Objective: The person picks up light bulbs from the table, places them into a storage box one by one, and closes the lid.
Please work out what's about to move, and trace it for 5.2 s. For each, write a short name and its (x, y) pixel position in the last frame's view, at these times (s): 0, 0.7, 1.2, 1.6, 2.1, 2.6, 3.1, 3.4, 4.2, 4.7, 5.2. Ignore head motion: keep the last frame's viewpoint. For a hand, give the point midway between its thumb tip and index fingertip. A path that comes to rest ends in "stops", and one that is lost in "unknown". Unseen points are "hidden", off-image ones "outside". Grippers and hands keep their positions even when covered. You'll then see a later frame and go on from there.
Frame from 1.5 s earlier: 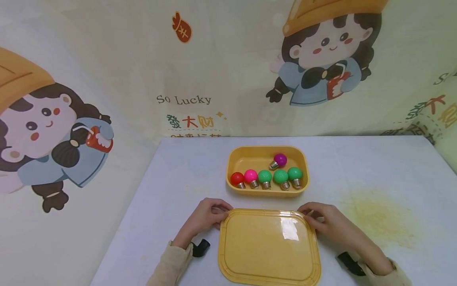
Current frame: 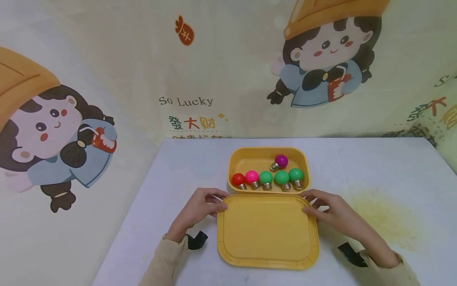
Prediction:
yellow plastic box lid: (268, 231) (266, 217) (267, 207) (267, 198) (269, 185) (269, 177) (270, 168) (270, 163) (269, 158) (271, 158) (273, 162)
left hand: (229, 205) (224, 193) (225, 192) (223, 184) (222, 181) (223, 172) (223, 165) (223, 160) (223, 156) (224, 159) (226, 162)
right hand: (303, 206) (304, 197) (307, 190) (310, 185) (315, 174) (316, 167) (318, 165) (318, 162) (320, 159) stops

